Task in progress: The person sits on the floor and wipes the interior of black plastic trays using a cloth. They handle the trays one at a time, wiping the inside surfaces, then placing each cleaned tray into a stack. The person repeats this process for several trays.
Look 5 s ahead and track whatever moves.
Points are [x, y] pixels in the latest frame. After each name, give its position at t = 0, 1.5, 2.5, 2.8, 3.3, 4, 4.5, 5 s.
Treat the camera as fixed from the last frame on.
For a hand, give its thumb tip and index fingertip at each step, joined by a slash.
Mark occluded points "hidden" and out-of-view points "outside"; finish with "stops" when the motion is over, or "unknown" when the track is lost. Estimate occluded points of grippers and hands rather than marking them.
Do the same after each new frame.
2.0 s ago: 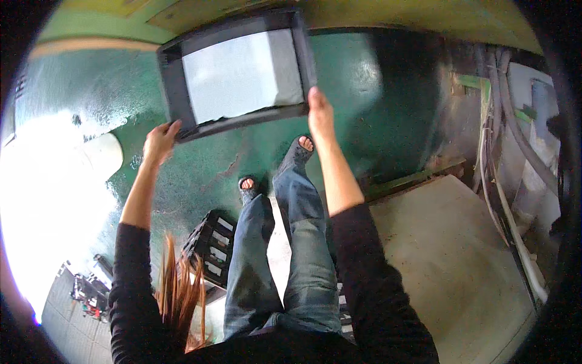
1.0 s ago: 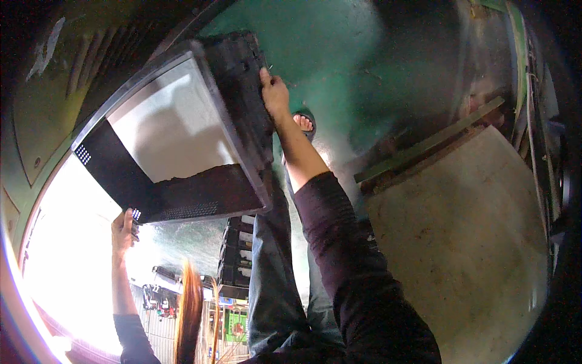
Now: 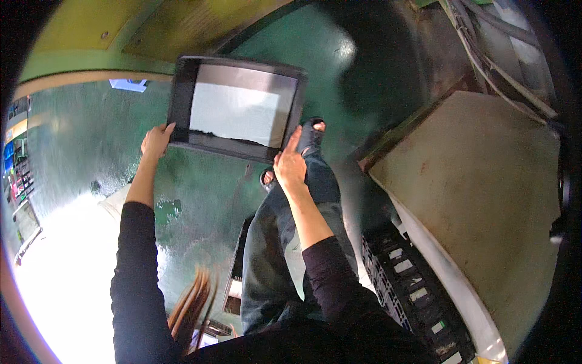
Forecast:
black plastic trays with torn paper liner: [238, 107] [345, 227] [350, 244] [355, 256] [340, 270] [329, 236] [328, 230] [319, 258]
left hand: [175, 126]/[168, 129] [326, 202]/[318, 192] [328, 341]/[321, 337] [350, 345]/[347, 342] [352, 344]/[354, 341] [348, 319]/[345, 315] [305, 265]/[294, 263] [303, 273]/[295, 272]
right hand: [279, 157]/[305, 130] [353, 255]/[367, 243] [363, 265]/[365, 258] [370, 271]/[371, 266] [370, 281]/[371, 270] [364, 240]/[365, 226] [357, 213]/[361, 204] [340, 188]/[341, 179]

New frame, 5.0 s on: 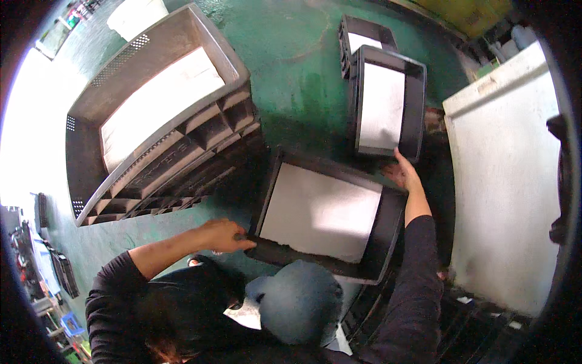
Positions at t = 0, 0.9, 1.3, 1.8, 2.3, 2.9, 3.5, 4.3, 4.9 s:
black plastic trays with torn paper liner: [323, 217] [387, 184] [333, 178] stops
black plastic tray with paper liner: [387, 105] [449, 87] [425, 173] [417, 180] [401, 183] [388, 191] stops
black plastic tray: [366, 36] [366, 36] [366, 36] [366, 36] [366, 36] [366, 36] [366, 51] [404, 67] [407, 14]
dusty black tray with white label: [156, 114] [156, 114] [156, 114] [156, 114] [166, 120] [233, 18] [240, 4] stops
black tray with green and white label: [195, 177] [195, 177] [195, 177] [195, 177] [204, 172] [245, 62] [253, 58] stops
pair of stacked black labelled trays: [218, 182] [218, 182] [218, 182] [218, 182] [223, 181] [251, 97] [249, 92] stops
grey wiping cloth: hidden [309, 212] [255, 216] [229, 245] [155, 232] [238, 150] [235, 200] [239, 198] [189, 170]
left hand: [256, 246]/[234, 243] [344, 202]/[320, 204] [291, 214]/[277, 211] [255, 249]/[245, 243] [167, 230]/[162, 231] [258, 136]/[237, 112] [251, 197]/[248, 168] [254, 197]/[251, 169] [202, 168]/[198, 172]
right hand: [393, 146]/[389, 154] [510, 76]/[517, 76] [495, 188]/[501, 177] [466, 198]/[479, 185] [453, 201]/[469, 192] [425, 104]/[429, 98] [374, 85]/[366, 68] [437, 73]/[430, 64] [531, 59]/[515, 39]

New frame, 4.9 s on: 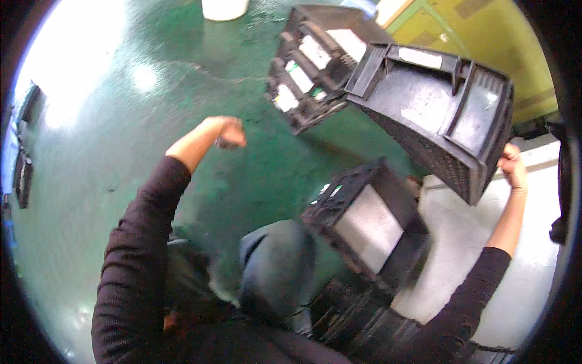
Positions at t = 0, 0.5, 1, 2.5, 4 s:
black plastic tray: [432, 114] [226, 147] [235, 171] [221, 164] [269, 165]
grey wiping cloth: [225, 143] [150, 153] [158, 170] [145, 114] [156, 80]
bunch of white paper sheets: hidden hidden [231, 175] [377, 215] [377, 215]
left hand: [239, 147]/[231, 148] [155, 138]/[155, 138] [163, 165]/[165, 163] [145, 90]/[156, 92] [131, 74]/[144, 73]
right hand: [496, 163]/[492, 150] [260, 150]/[251, 138] [250, 175]/[256, 167] [231, 203]/[244, 201] [319, 194]/[311, 202]

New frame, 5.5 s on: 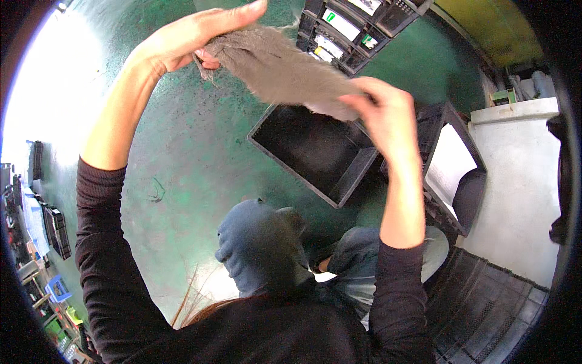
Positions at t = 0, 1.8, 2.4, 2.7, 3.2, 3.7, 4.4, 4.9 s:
grey wiping cloth: [277, 71] [294, 122] [343, 146] [333, 174] [325, 159] [290, 119] [262, 163] [259, 156]
left hand: [242, 32]/[254, 28] [270, 127]/[265, 110] [270, 127]/[268, 110] [270, 126]/[268, 110] [270, 125]/[269, 109] [270, 123]/[269, 109] [272, 122]/[271, 107] [257, 114]/[272, 114]
right hand: [348, 100]/[350, 87] [290, 138]/[291, 127] [348, 148]/[350, 145] [334, 189]/[332, 188] [330, 164]/[328, 159] [286, 120]/[287, 115] [267, 164]/[271, 169] [266, 159]/[271, 157]

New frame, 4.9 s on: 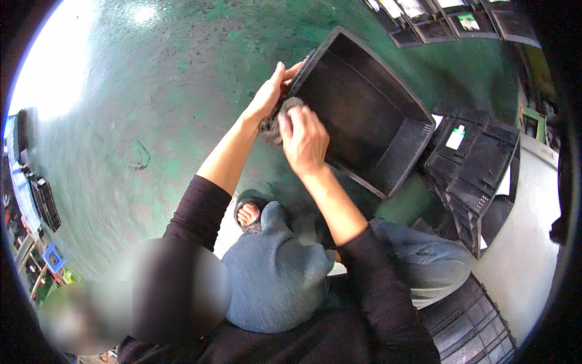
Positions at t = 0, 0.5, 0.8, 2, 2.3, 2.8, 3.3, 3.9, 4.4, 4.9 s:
black plastic tray: [356, 114] [360, 119] [349, 117] [344, 125] [347, 129] [356, 110] stops
grey wiping cloth: [280, 120] [303, 90] [328, 27] [358, 111] [382, 155] [392, 108] [378, 89] [316, 73] [383, 146] [294, 195]
white paper sheet: hidden hidden hidden hidden hidden hidden hidden hidden [518, 215] [474, 170]
left hand: [286, 63]/[306, 64] [294, 87]/[305, 83] [304, 79]/[301, 80] [305, 85]/[301, 59] [307, 87]/[304, 62] [305, 84]/[298, 53] [305, 85]/[299, 56] [308, 79]/[303, 56] [392, 119]/[392, 115] [319, 174]/[312, 161]
right hand: [290, 126]/[297, 124] [279, 92]/[290, 82] [331, 18]/[343, 21] [362, 112]/[360, 103] [382, 165]/[383, 163] [358, 103]/[358, 97] [382, 98]/[380, 90] [316, 87]/[314, 83] [479, 162]/[478, 132] [492, 182]/[493, 185]

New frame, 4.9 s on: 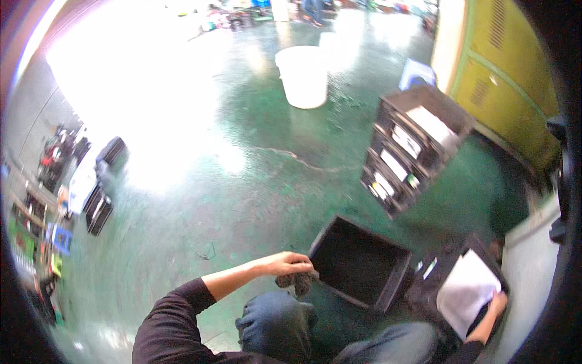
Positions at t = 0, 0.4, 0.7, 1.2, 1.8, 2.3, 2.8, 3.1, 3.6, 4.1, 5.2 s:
black plastic tray: [360, 264] [360, 264] [360, 264] [360, 264] [357, 261] [345, 249] [227, 218] stops
dusty black tray with white label: [427, 123] [427, 123] [427, 123] [427, 123] [427, 123] [427, 123] [427, 123] [427, 123] [415, 96] [220, 200] [167, 297]
black tray with green and white label: [398, 166] [398, 166] [398, 166] [398, 166] [398, 166] [398, 166] [398, 166] [398, 166] [398, 166] [398, 166] [358, 176]
grey wiping cloth: [296, 280] [294, 272] [286, 272] [265, 285] [263, 295] [262, 300] [270, 301] [266, 297] [251, 299] [217, 291] [233, 301]
white paper sheet: [468, 291] [512, 248] [397, 238] [354, 265] [348, 261] [337, 249] [227, 217] stops
left hand: [310, 267]/[311, 268] [302, 257]/[304, 260] [288, 259]/[292, 262] [266, 272]/[270, 277] [266, 283]/[269, 287] [266, 288]/[270, 293] [264, 294]/[267, 299] [262, 290]/[266, 296] [248, 286]/[256, 294] [198, 266]/[213, 264] [227, 291]/[232, 292]
right hand: [495, 292]/[497, 295] [537, 248]/[545, 233] [356, 256]/[362, 247] [350, 269]/[368, 260] [395, 285]/[413, 273] [381, 281]/[396, 273] [263, 246]/[271, 235] [397, 166]/[407, 153] [449, 90]/[452, 75] [253, 242]/[253, 234] [403, 198]/[400, 185]

